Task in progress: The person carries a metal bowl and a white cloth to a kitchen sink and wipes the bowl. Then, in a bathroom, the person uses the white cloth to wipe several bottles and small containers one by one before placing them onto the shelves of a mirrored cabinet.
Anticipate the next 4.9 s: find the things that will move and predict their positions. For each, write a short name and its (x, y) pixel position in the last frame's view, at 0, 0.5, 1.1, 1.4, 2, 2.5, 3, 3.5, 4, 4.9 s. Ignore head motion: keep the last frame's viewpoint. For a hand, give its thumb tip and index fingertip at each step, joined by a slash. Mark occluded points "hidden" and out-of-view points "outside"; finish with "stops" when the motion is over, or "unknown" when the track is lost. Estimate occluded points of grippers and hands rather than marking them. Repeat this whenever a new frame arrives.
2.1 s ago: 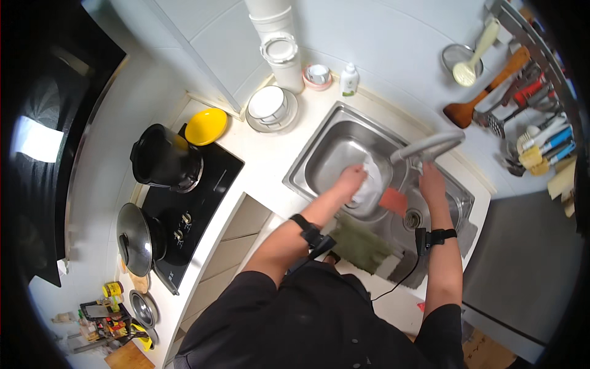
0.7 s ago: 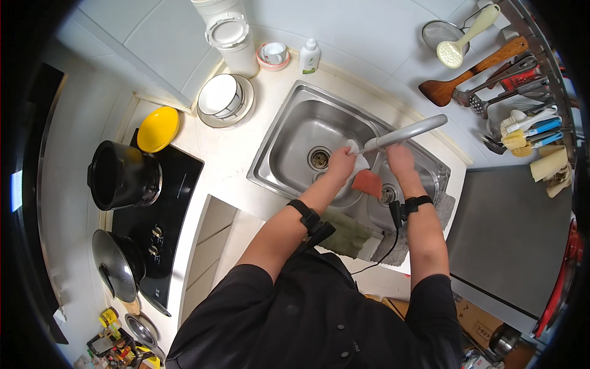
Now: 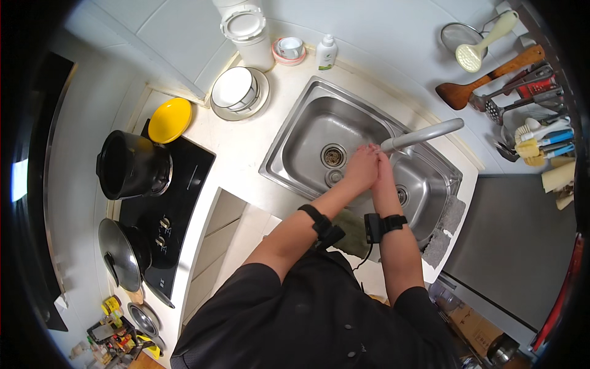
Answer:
white cloth: (372, 158) (365, 153) hidden hidden hidden hidden hidden hidden hidden (367, 180)
left hand: (378, 160)/(375, 154) (360, 144)/(359, 146) (383, 150)/(383, 144) (385, 143)/(383, 152) (368, 140)/(370, 160) (367, 147)/(360, 153) (337, 142)/(338, 150) (348, 124)/(354, 121) (350, 160)/(348, 159) (364, 178)/(361, 174)
right hand: (377, 148)/(370, 144) (367, 140)/(363, 146) (405, 158)/(398, 160) (418, 153)/(409, 150) (373, 155)/(359, 156) (362, 153)/(359, 154) (334, 149)/(338, 152) (356, 125)/(359, 121) (358, 151)/(360, 150) (380, 192)/(376, 183)

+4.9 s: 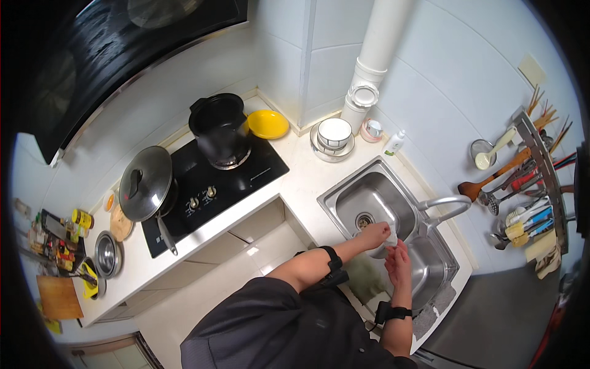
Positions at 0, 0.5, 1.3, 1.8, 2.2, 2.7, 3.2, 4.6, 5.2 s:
white cloth: (390, 237) (369, 247) (274, 284) (155, 319) (135, 352) (103, 331) (100, 331) (90, 328) (90, 339)
left hand: (389, 233)/(387, 232) (364, 236)/(360, 236) (279, 322)/(284, 308) (153, 314)/(161, 308) (123, 344)/(120, 332) (99, 335)/(96, 331) (91, 333)/(92, 329) (84, 350)/(89, 354) (93, 362)/(99, 364)
right hand: (397, 249)/(395, 243) (377, 251)/(375, 248) (269, 257)/(264, 254) (142, 318)/(139, 309) (110, 341)/(105, 341) (103, 330)/(104, 336) (98, 330)/(101, 332) (90, 327)/(90, 327) (88, 337)/(90, 338)

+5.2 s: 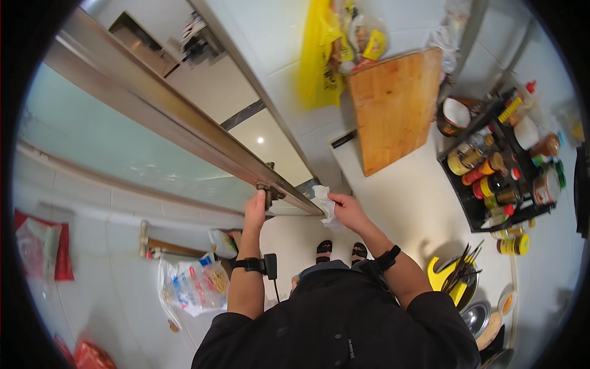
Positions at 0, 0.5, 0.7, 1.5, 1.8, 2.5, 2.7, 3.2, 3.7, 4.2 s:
white cloth: (324, 203) (253, 242) (241, 275) (218, 333) (216, 316) (217, 256) (219, 221) (206, 171) (190, 154) (203, 117)
frosted glass door: (138, 157) (145, 250) (150, 268) (161, 294) (144, 307) (190, 368) outside (179, 352) (175, 359) (190, 328)
left hand: (262, 192)/(266, 201) (234, 283)/(231, 278) (225, 308)/(223, 304) (224, 364)/(225, 357) (217, 359)/(223, 357) (221, 209)/(241, 211) (206, 171)/(225, 177) (223, 70)/(240, 66) outside outside
right hand: (330, 203)/(325, 198) (272, 242)/(259, 242) (254, 265)/(246, 271) (206, 308)/(214, 319) (209, 305)/(217, 316) (213, 251)/(222, 260) (210, 221)/(218, 226) (203, 176)/(210, 175) (188, 156)/(196, 157) (198, 121)/(207, 121)

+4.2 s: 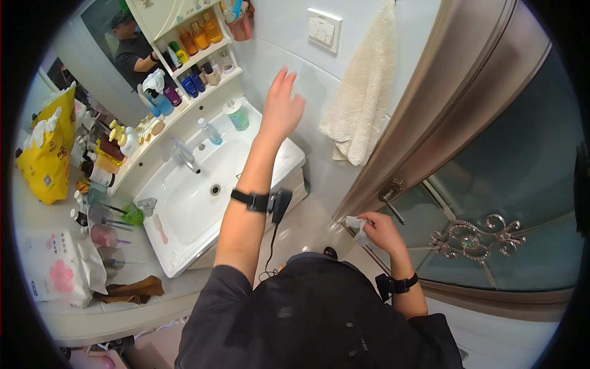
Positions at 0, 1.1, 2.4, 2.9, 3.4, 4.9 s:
white cloth: (358, 228) (233, 217) hidden hidden hidden hidden
clear bottle of blue liquid with white cap: (210, 132) (210, 132) (210, 132) (211, 135) (190, 94) (157, 115)
left hand: (297, 98)/(292, 76) (205, 203)/(211, 203) (206, 203)/(205, 200) (197, 211)/(197, 209) (190, 146)/(188, 139) (163, 139)/(162, 138)
right hand: (366, 225)/(361, 219) (251, 212)/(248, 210) (239, 149)/(241, 140) (212, 141)/(217, 133) (190, 103)/(198, 93) (160, 122)/(164, 111)

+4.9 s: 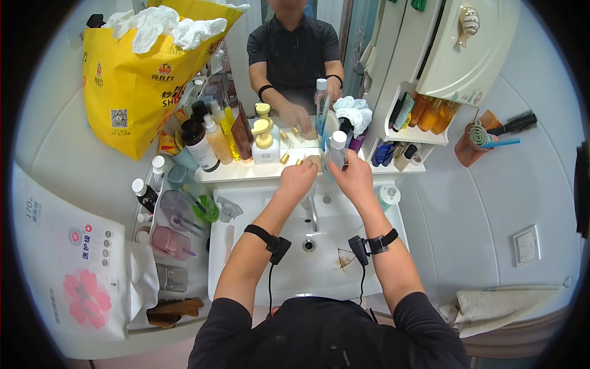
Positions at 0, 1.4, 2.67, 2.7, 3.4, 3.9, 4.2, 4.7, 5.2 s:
white cloth: hidden hidden (378, 253) (378, 255) (393, 245) (389, 243) (397, 263) (396, 264) hidden
clear bottle of blue liquid with white cap: (335, 154) (318, 136) stops
beige makeup puff: (313, 161) (301, 157) stops
left hand: (309, 172)/(310, 171) (304, 172)/(305, 170) (286, 239)/(278, 231) (286, 241)/(278, 234) (281, 253)/(272, 248) (278, 258)/(268, 253) (277, 260)/(268, 254) (279, 258)/(271, 252) (269, 265)/(260, 260)
right hand: (332, 164)/(342, 153) (319, 158)/(328, 154) (388, 263)/(391, 254) (388, 263)/(391, 255) (408, 245)/(407, 243) (403, 246)/(401, 238) (409, 260)/(405, 256) (398, 261)/(398, 255) (363, 226)/(363, 224)

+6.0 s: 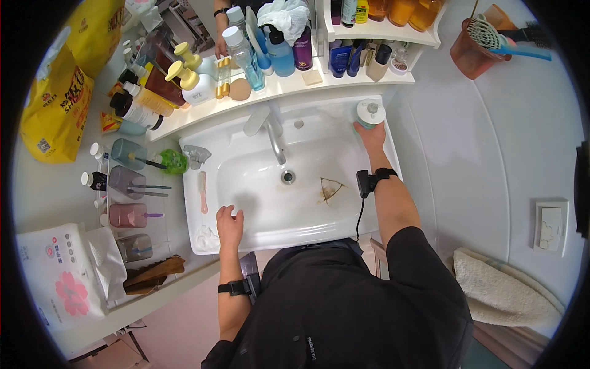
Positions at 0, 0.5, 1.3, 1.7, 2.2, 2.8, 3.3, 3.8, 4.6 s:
green soap pump bottle: (369, 116) (403, 107) (397, 106) stops
round metal drain plug: (299, 124) (299, 124) (299, 124) (299, 124) (299, 124) (296, 123) (300, 171) (290, 179) (284, 178)
right hand: (355, 123)/(373, 112) (389, 111)/(404, 102) (387, 107)/(396, 104) (388, 117)/(397, 118) (316, 140)/(318, 133) (299, 125)/(303, 119) (302, 172)/(305, 170) (291, 178)/(293, 178) (313, 197)/(316, 187)

